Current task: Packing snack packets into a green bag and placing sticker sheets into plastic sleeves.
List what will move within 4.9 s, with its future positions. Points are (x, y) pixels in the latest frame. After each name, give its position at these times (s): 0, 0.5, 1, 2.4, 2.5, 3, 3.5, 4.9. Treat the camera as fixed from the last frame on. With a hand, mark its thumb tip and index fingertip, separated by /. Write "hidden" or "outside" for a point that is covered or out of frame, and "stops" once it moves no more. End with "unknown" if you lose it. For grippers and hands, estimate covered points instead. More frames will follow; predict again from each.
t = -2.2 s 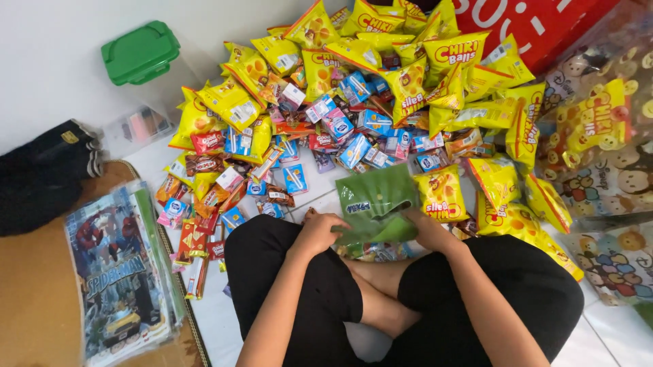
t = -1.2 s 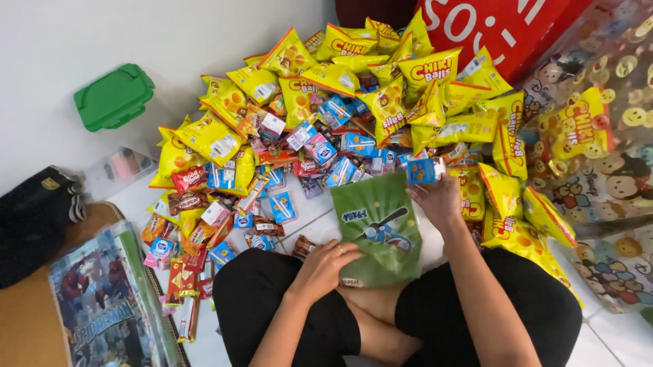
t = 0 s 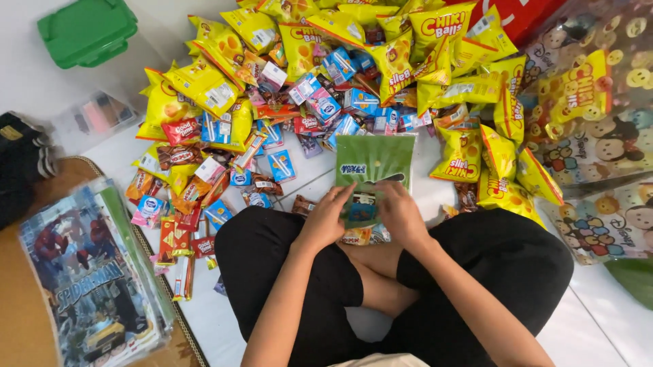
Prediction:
green plastic goodie bag: (373, 178) (374, 181) (370, 180) (356, 170) (356, 167) (352, 164) (357, 183) (356, 194)
brown chocolate snack packet: (466, 197) (446, 185) (424, 172) (353, 196) (354, 196) (352, 199) (348, 202) (351, 211)
left hand: (338, 223)/(356, 183) (340, 219)/(361, 187) (333, 216)/(359, 198) (334, 207)/(348, 176) (336, 205)/(349, 176) (351, 206)/(351, 178) (336, 207)/(352, 178) (334, 212)/(346, 181)
right hand: (380, 202)/(373, 189) (453, 192)/(465, 190) (414, 173)/(426, 149) (372, 102)/(365, 78) (377, 92)/(368, 70) (376, 86)/(375, 77) (396, 145)/(404, 145) (376, 146)/(367, 139)

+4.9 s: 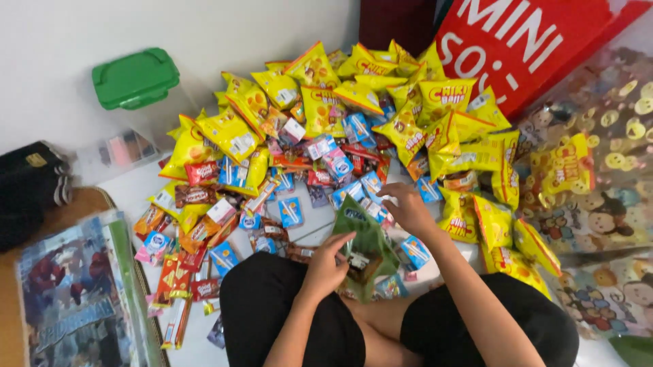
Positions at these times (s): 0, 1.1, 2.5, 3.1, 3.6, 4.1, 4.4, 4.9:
red and purple snack packet: hidden (380, 208) (379, 271) (379, 269) stops
left hand: (342, 265)/(356, 235) (343, 262)/(358, 233) (347, 273)/(366, 244) (346, 273)/(367, 242) (346, 271)/(366, 240) (346, 266)/(361, 237) stops
right hand: (384, 203)/(376, 196) (403, 194)/(412, 185) (424, 250)/(409, 247) (394, 218)/(390, 204) (394, 223)/(400, 213) (395, 232)/(392, 226) (376, 255)/(374, 249) (448, 232)/(448, 215)

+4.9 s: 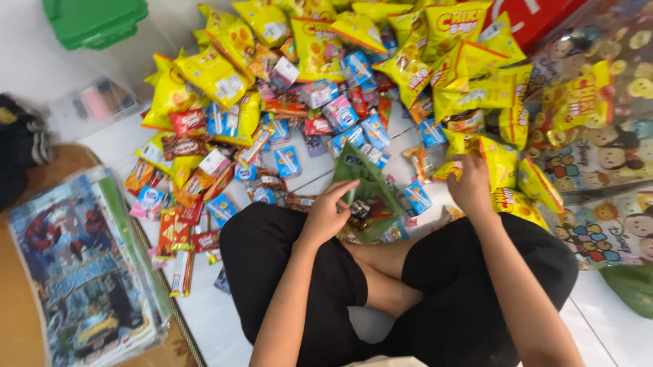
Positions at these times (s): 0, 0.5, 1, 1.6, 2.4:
green plastic goodie bag: (365, 196) (379, 198) (377, 196) (360, 175) (361, 183)
yellow Chiki Balls bag: (500, 163) (501, 157) (526, 129) (387, 202) (378, 205)
left hand: (345, 211)/(361, 180) (348, 208)/(364, 182) (348, 203)/(361, 179) (340, 208)/(358, 178) (337, 196)/(333, 184)
right hand: (451, 175)/(452, 157) (467, 167)/(508, 146) (526, 138)/(528, 139) (406, 197)/(402, 182) (402, 205)/(412, 181)

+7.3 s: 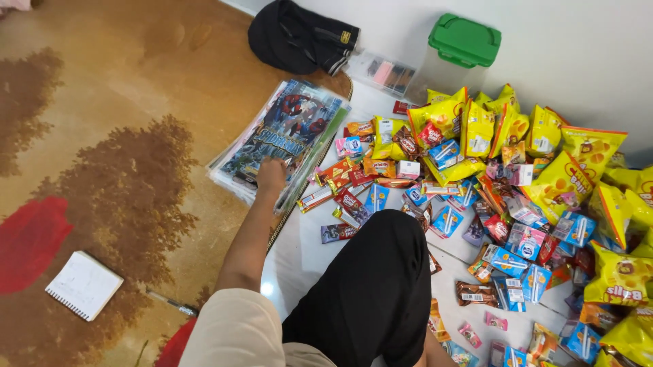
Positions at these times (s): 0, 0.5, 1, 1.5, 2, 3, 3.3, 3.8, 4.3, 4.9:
Spider-Man plastic bag: (281, 141) (514, 241) outside (548, 337) (551, 319) (547, 315) (544, 308) (564, 289) (560, 291) (534, 287)
pink and blue milk carton: hidden hidden hidden hidden hidden hidden hidden outside (532, 323) (484, 318)
left hand: (288, 164)/(285, 166) (491, 299)/(488, 296) (506, 329)/(509, 335) (485, 301)/(533, 287) (492, 315)/(505, 322) (498, 315)/(506, 321) (474, 290)/(503, 302) (482, 276)/(519, 276) (480, 292)/(509, 294) (473, 304)/(508, 298)

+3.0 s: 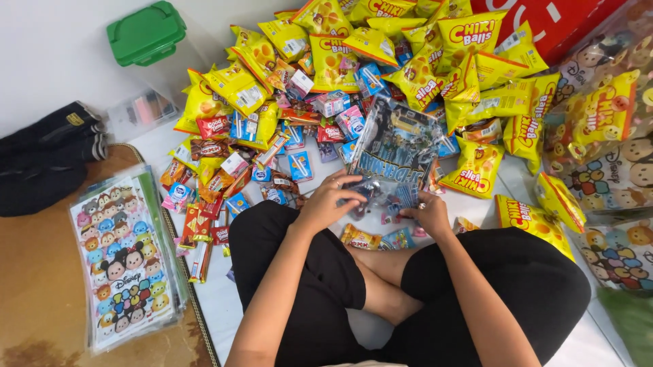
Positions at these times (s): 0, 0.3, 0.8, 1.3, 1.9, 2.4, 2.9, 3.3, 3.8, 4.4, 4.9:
Spider-Man plastic bag: (394, 158) (394, 153) (372, 138) (375, 140) (372, 149) (381, 154) (381, 155) (380, 161) (380, 178) (377, 150) (379, 152)
pink and blue milk carton: hidden hidden (442, 176) (379, 181) (376, 200) (377, 206) stops
orange and white snack packet: (428, 171) (428, 171) (428, 171) (428, 171) (428, 171) (428, 171) (434, 167) (439, 165) (409, 206) (382, 190) (390, 187)
left hand: (357, 202)/(365, 199) (339, 198)/(360, 185) (330, 186)/(343, 162) (341, 196)/(355, 177) (349, 207)/(362, 177) (353, 208)/(366, 181) (356, 209)/(368, 182) (354, 202)/(367, 188) (354, 200)/(364, 184) (356, 180)/(359, 168) (329, 136)/(333, 134)
right hand: (398, 213)/(405, 202) (411, 218)/(425, 189) (459, 186)/(442, 173) (377, 193)/(382, 171) (373, 211)/(374, 188) (378, 215)/(374, 197) (427, 186)/(429, 168) (441, 169)/(443, 160) (409, 224)/(418, 206) (386, 201)/(387, 188) (397, 192)/(393, 183)

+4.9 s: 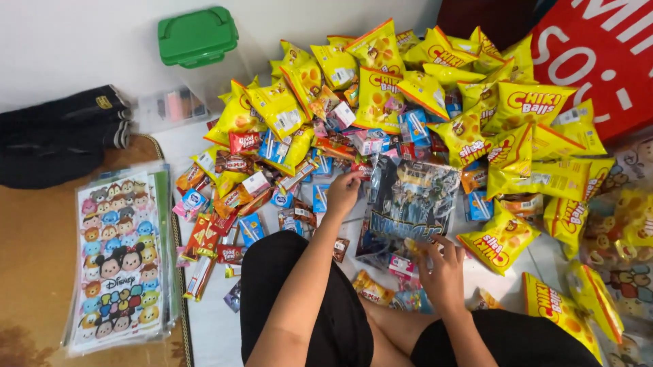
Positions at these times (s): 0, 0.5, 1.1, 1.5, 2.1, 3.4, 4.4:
Spider-Man plastic bag: (410, 207) (405, 222) (410, 209) (410, 208) (407, 211) (413, 208) (421, 214)
pink and blue milk carton: (402, 266) (399, 265) (399, 262) (398, 262) (400, 262) (398, 261) (417, 264)
orange and white snack packet: (415, 248) (415, 247) (417, 246) (416, 248) (416, 242) (413, 245) (430, 246)
small red snack packet: (361, 170) (383, 199) (382, 208) (397, 243) (394, 236) (396, 226) (411, 225)
orange-red snack bar: (334, 148) (334, 148) (334, 148) (334, 148) (331, 146) (387, 236) (402, 236)
left hand: (359, 176)/(363, 173) (368, 200)/(378, 198) (362, 210)/(362, 210) (385, 241)/(392, 247) (358, 167)/(351, 149) (394, 230)/(395, 219) (380, 284)/(390, 275)
right hand: (422, 254)/(420, 244) (425, 254)/(419, 242) (429, 260)/(421, 240) (429, 261)/(422, 240) (429, 260)/(421, 236) (428, 261)/(421, 238) (457, 265)/(448, 241)

